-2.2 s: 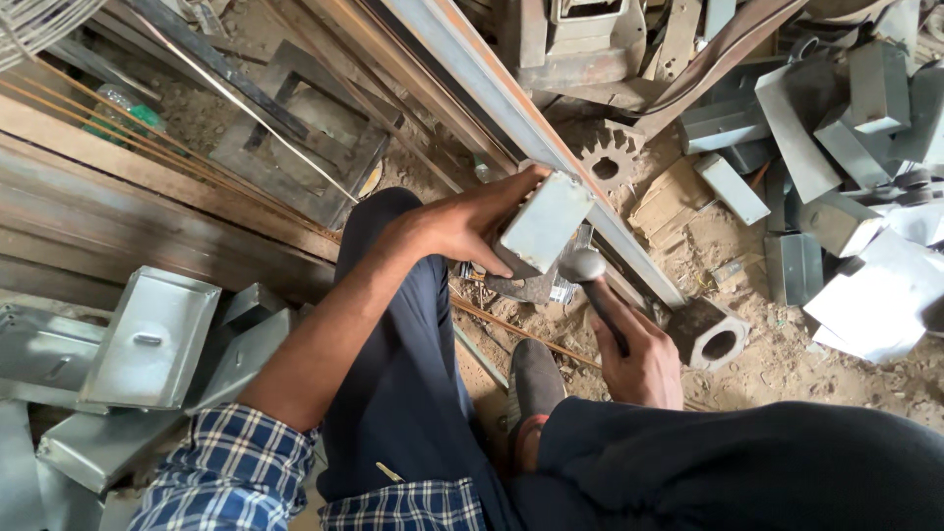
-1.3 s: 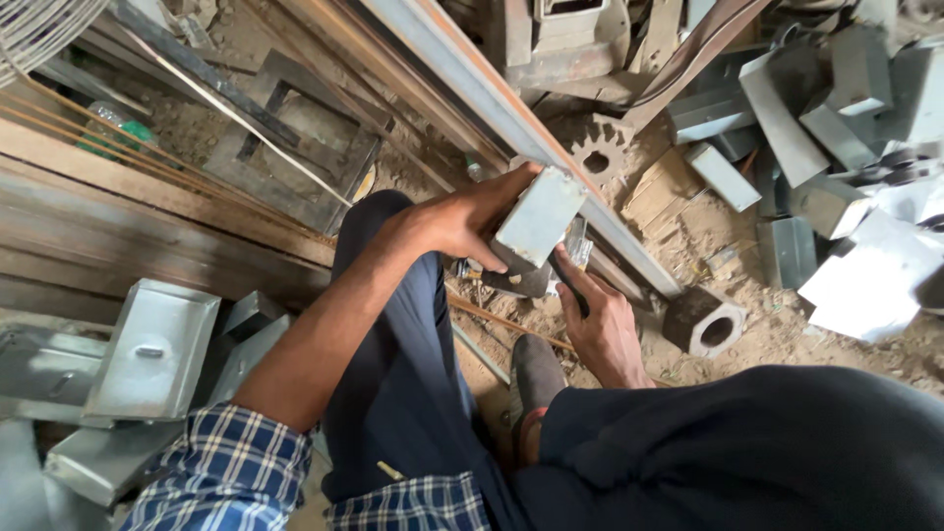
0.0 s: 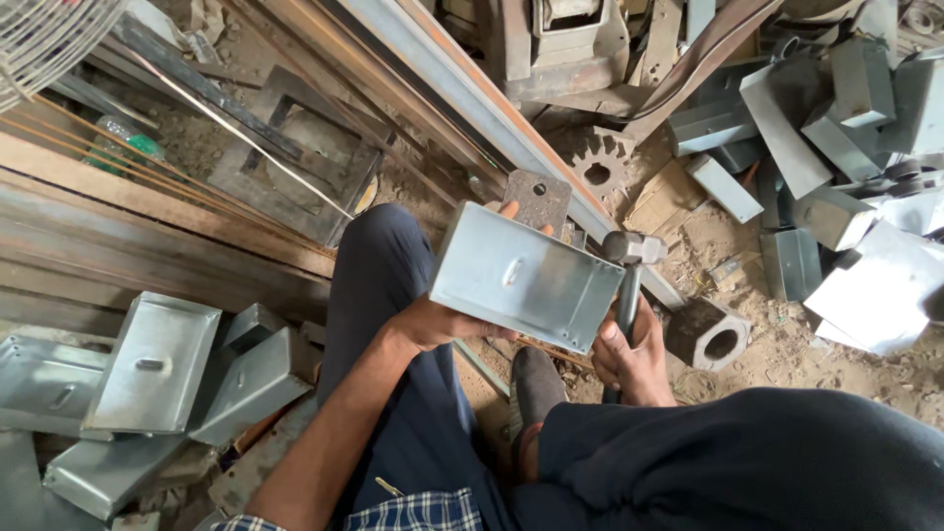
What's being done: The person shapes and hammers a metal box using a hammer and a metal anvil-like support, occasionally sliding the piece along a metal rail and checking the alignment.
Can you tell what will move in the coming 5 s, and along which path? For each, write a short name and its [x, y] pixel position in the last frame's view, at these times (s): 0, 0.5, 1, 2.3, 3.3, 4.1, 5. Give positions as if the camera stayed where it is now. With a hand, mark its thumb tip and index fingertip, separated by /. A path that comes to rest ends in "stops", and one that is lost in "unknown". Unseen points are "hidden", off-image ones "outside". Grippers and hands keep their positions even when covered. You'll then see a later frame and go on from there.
galvanized metal box: [524, 277] [514, 241] [551, 209] [558, 205] [550, 196] [541, 200] [473, 214]
steel hammer: [628, 283] [618, 281] [596, 309] [565, 289] [549, 296] [574, 288] [548, 303]
left hand: [510, 331]/[528, 272] [505, 270]/[504, 233] [563, 233]/[540, 179] [549, 195]/[539, 170] [529, 190]/[523, 168] [541, 211]/[504, 173] [423, 208]/[471, 205]
right hand: [606, 320]/[610, 301] [618, 304]/[602, 302] [598, 346]/[608, 302] [568, 316]/[570, 267] [547, 310]/[546, 269] [572, 320]/[582, 278] [547, 334]/[561, 293]

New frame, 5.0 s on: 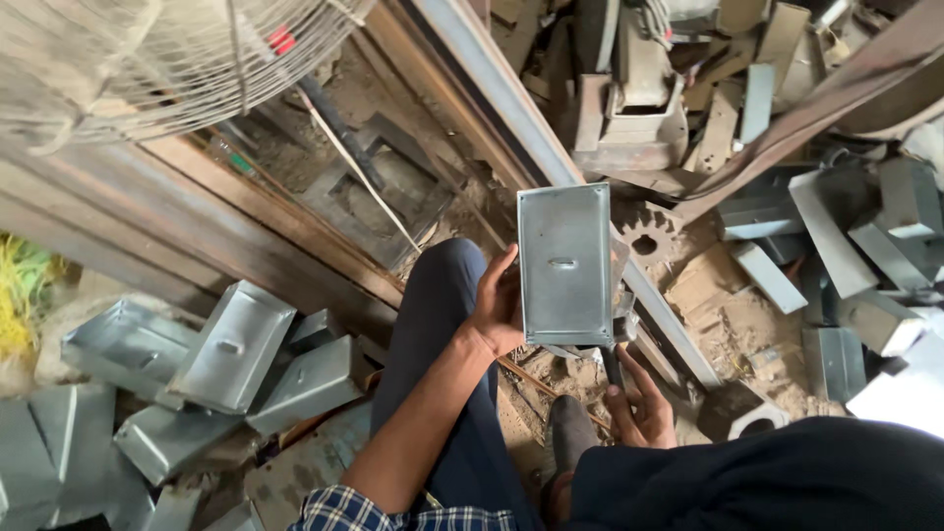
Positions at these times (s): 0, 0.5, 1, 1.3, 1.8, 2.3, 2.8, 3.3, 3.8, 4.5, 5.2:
galvanized metal box: [565, 264] [368, 268] [39, 346] [166, 336] hidden hidden hidden hidden hidden hidden hidden
steel hammer: [612, 358] [601, 358] [592, 357] [587, 357] [598, 407] [569, 398] [569, 398] hidden hidden hidden hidden
galvanized metal box: [769, 277] [769, 277] [769, 277] [769, 277] [769, 277] [769, 277] [769, 277] [769, 277] [769, 277] [750, 295] [751, 374]
left hand: [510, 252]/[553, 255] [419, 283]/[361, 223] [125, 320]/[23, 305] [459, 262]/[447, 225] [663, 314]/[662, 264] [643, 298]/[634, 264] [649, 298]/[641, 266] [639, 292]/[631, 264] [643, 290]/[632, 270] [652, 297]/[648, 269] [638, 299]/[640, 273]

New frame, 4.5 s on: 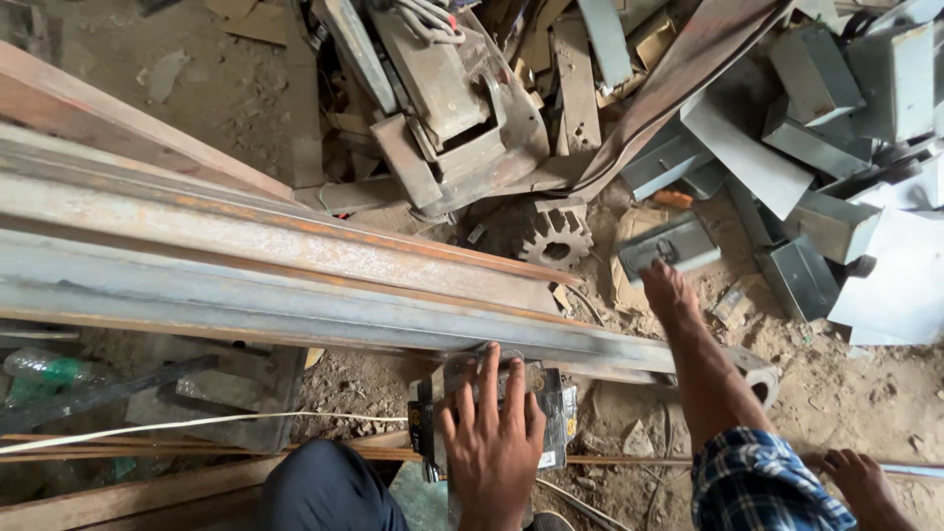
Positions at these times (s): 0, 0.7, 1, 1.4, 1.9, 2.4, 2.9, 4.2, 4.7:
galvanized metal box: [668, 248] [696, 367] [682, 456] [802, 386] outside hidden hidden hidden hidden
galvanized metal box: [662, 162] [662, 162] [662, 162] [662, 162] [662, 162] [662, 162] [662, 162] [658, 189] [670, 190]
left hand: [530, 397]/[513, 362] [515, 408]/[504, 375] [504, 390]/[494, 360] [498, 376]/[488, 343] [496, 395]/[484, 363] [506, 396]/[488, 358] [530, 402]/[513, 364] [523, 407]/[508, 372] [534, 413]/[523, 387]
right hand: [651, 278]/[642, 274] [702, 361]/[707, 356] [720, 424]/[713, 429] [866, 354]/[855, 359] [829, 255]/[824, 220] [614, 321]/[615, 305] [618, 242]/[619, 221] [596, 252]/[606, 229] [607, 247]/[614, 230]

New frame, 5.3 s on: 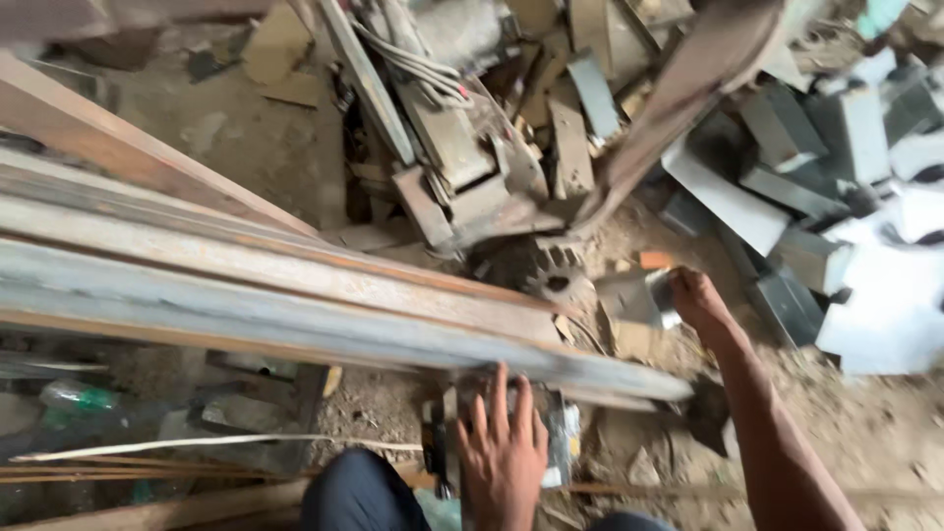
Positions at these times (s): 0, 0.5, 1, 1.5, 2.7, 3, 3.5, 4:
steel hammer: hidden outside outside outside [490, 507] [484, 497] outside [504, 530]
galvanized metal box: [640, 298] [736, 530] outside hidden outside outside outside outside
left hand: [533, 412]/[518, 380] [530, 443]/[512, 409] [525, 455]/[490, 415] [460, 505]/[489, 456] [359, 529]/[400, 448] [340, 516]/[375, 450] [400, 506]/[409, 457] [409, 501]/[407, 443]
right hand: [673, 276]/[669, 274] [752, 500]/[736, 507] [734, 499]/[712, 514] outside outside [515, 519]/[521, 525] outside outside

